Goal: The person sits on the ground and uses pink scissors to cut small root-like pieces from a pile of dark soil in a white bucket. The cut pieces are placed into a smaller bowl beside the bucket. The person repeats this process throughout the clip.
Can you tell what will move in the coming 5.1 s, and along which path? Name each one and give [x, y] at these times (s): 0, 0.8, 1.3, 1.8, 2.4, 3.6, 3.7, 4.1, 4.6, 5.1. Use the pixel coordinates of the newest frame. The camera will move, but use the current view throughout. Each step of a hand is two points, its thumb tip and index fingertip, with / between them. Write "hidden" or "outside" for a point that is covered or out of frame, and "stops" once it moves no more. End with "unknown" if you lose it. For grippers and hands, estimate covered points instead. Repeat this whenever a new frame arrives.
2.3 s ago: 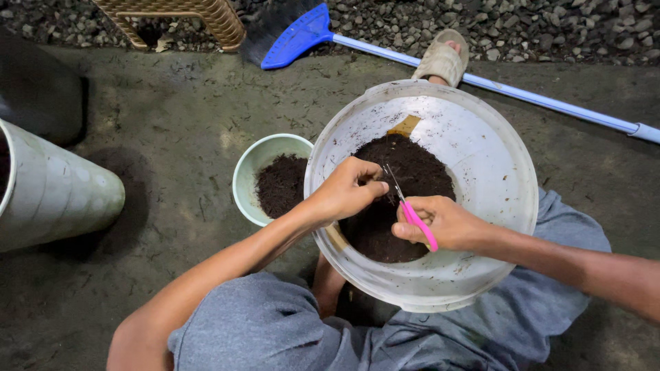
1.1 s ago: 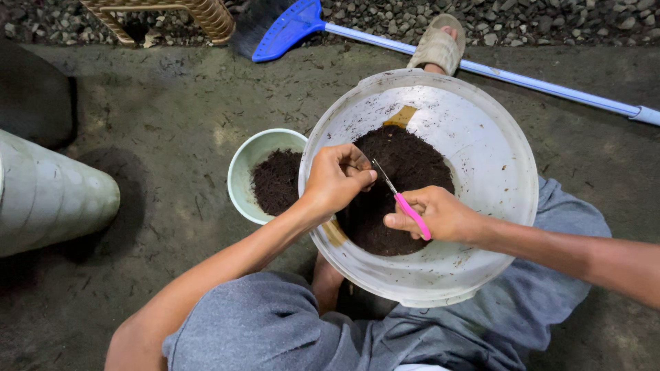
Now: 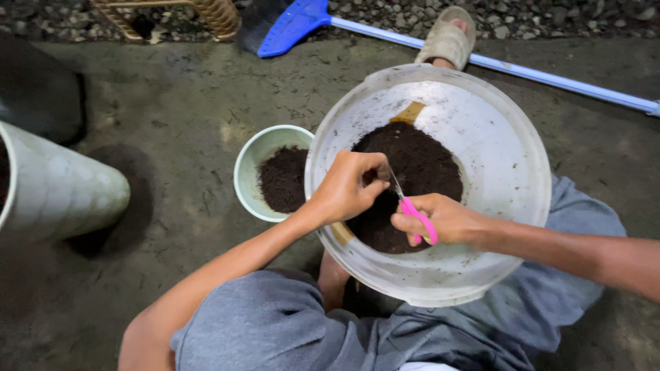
pink scissors: [408, 206] [403, 198] [397, 200] [400, 206] [399, 217] [399, 214] [398, 215] [398, 216] [396, 215] [399, 204]
left hand: [383, 183]/[382, 178] [379, 173]/[383, 164] [376, 172]/[373, 171] [369, 162]/[370, 154] [280, 209]/[278, 164] [265, 178]/[259, 167] [266, 176]/[260, 166] [267, 177]/[266, 165] [268, 173]/[269, 161] [277, 147]/[277, 131]
right hand: [396, 218]/[407, 232] [394, 208]/[392, 221] [385, 215]/[399, 228] [386, 215]/[392, 232] [386, 237]/[399, 247] [389, 236]/[399, 244] [388, 237]/[399, 245] [387, 237]/[400, 243] [387, 240]/[398, 242] [385, 229]/[391, 222]

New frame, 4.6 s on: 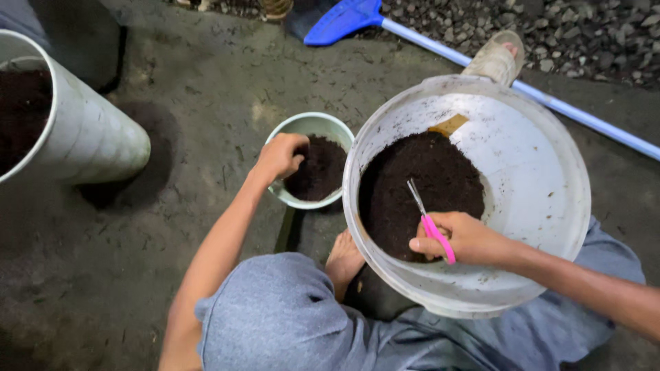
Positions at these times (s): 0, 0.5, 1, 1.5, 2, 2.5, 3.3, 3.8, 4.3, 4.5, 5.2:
pink scissors: [428, 223] [435, 213] [438, 209] [445, 209] [451, 212] [454, 210] [458, 216] [459, 218] [449, 217] [449, 211] [465, 227]
dark root clump: hidden [333, 121] [429, 174] [420, 181] [428, 191] [430, 194] [424, 193] [421, 197] [425, 191] [425, 192] [419, 179]
left hand: [300, 158]/[304, 146] [330, 132]/[333, 116] [424, 167]/[428, 159] [415, 172]/[417, 167] [421, 184]/[423, 178] [422, 189]/[426, 185] [419, 186]/[416, 182] [416, 189]/[405, 184] [423, 182]/[416, 181] [424, 185]/[416, 185] [415, 172]/[404, 174]
right hand: [415, 246]/[425, 250] [417, 235]/[421, 229] [418, 232]/[422, 209] [428, 227]/[442, 235] [435, 232]/[444, 236] [437, 232]/[447, 234] [441, 239]/[450, 235] [445, 244]/[466, 241] [430, 244]/[443, 227] [432, 238]/[452, 230] [446, 251]/[466, 247]

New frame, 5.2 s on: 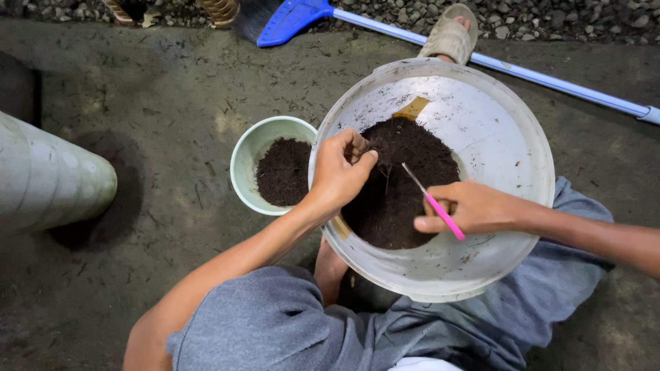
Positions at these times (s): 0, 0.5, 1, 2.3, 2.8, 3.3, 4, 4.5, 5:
pink scissors: [431, 200] [426, 201] [424, 191] [430, 183] [415, 163] [411, 161] [406, 170] [398, 181] [402, 184]
dark root clump: [378, 160] [377, 165] [383, 171] [377, 156] [370, 146] [378, 147] [385, 148] [366, 147] [369, 157]
left hand: [374, 154]/[363, 158] [378, 159]/[369, 159] [387, 170]/[379, 165] [388, 163]/[385, 154] [382, 149]/[375, 147] [384, 152]/[377, 150] [391, 155]/[384, 151] [377, 152]/[369, 150] [379, 158]/[374, 158]
right hand: [415, 226]/[435, 219] [422, 235]/[443, 211] [430, 231]/[434, 180] [430, 208]/[435, 183] [400, 186]/[402, 174] [395, 180]/[410, 180] [391, 186]/[390, 191] [385, 201]/[395, 204] [387, 208]/[410, 211]

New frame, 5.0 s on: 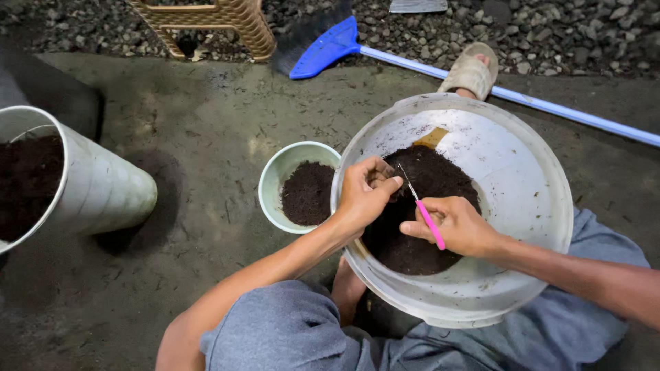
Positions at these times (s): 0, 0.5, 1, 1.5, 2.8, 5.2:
left hand: [399, 179]/[395, 180] [401, 187]/[398, 186] [404, 193]/[400, 190] [403, 180]/[395, 171] [399, 185]/[387, 185] [295, 163]/[294, 158]
right hand: [406, 228]/[428, 233] [410, 233]/[433, 235] [416, 237]/[437, 237] stops

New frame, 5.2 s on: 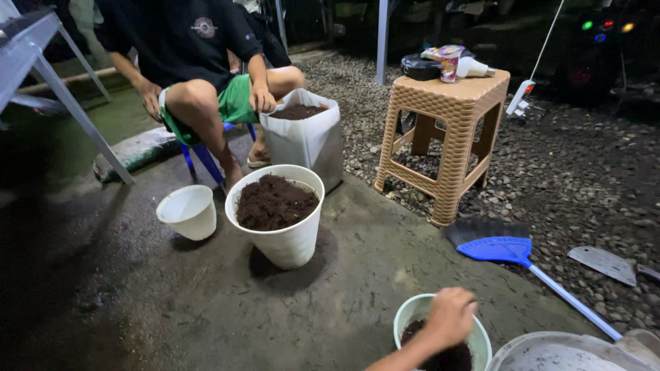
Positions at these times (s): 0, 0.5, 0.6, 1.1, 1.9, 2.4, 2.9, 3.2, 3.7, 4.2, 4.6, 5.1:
dark root clump: hidden hidden hidden hidden [535, 280] outside outside outside outside outside outside outside
left hand: [475, 307]/[474, 303] [445, 359]/[445, 346] [447, 358]/[448, 345] [461, 342]/[465, 325] [551, 294]/[549, 285] outside outside outside outside outside outside outside

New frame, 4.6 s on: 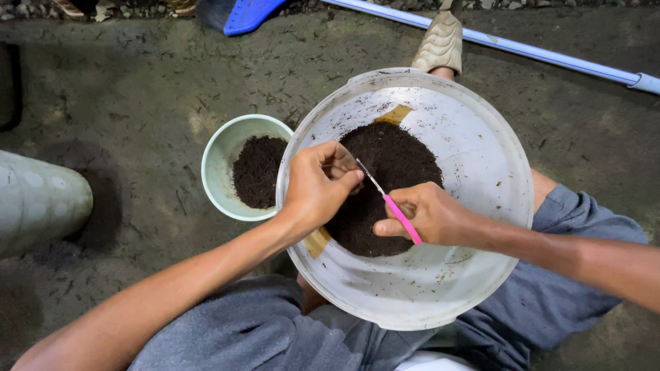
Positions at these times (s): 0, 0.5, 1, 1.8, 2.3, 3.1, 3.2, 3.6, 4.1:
pink scissors: [389, 200] [389, 205] [388, 198] [396, 221] [391, 219] [403, 195] [412, 196] [402, 195] [402, 190]
dark root clump: hidden hidden hidden hidden hidden [215, 108] [238, 92] [363, 148] [365, 166]
left hand: [361, 172]/[354, 171] [358, 173]/[359, 167] [352, 171]/[342, 164] [282, 185]/[269, 151] [271, 174]/[272, 163] [231, 116]/[221, 109] [252, 113]/[243, 87] [376, 153]/[372, 141] [373, 166]/[367, 169]
right hand: [378, 229]/[404, 227] [378, 231]/[386, 230] [377, 225]/[401, 228] [388, 252]/[402, 237] [394, 249]/[400, 232] [397, 230]/[401, 206] [395, 231]/[400, 204] [390, 237]/[394, 206] [385, 219]/[406, 217]

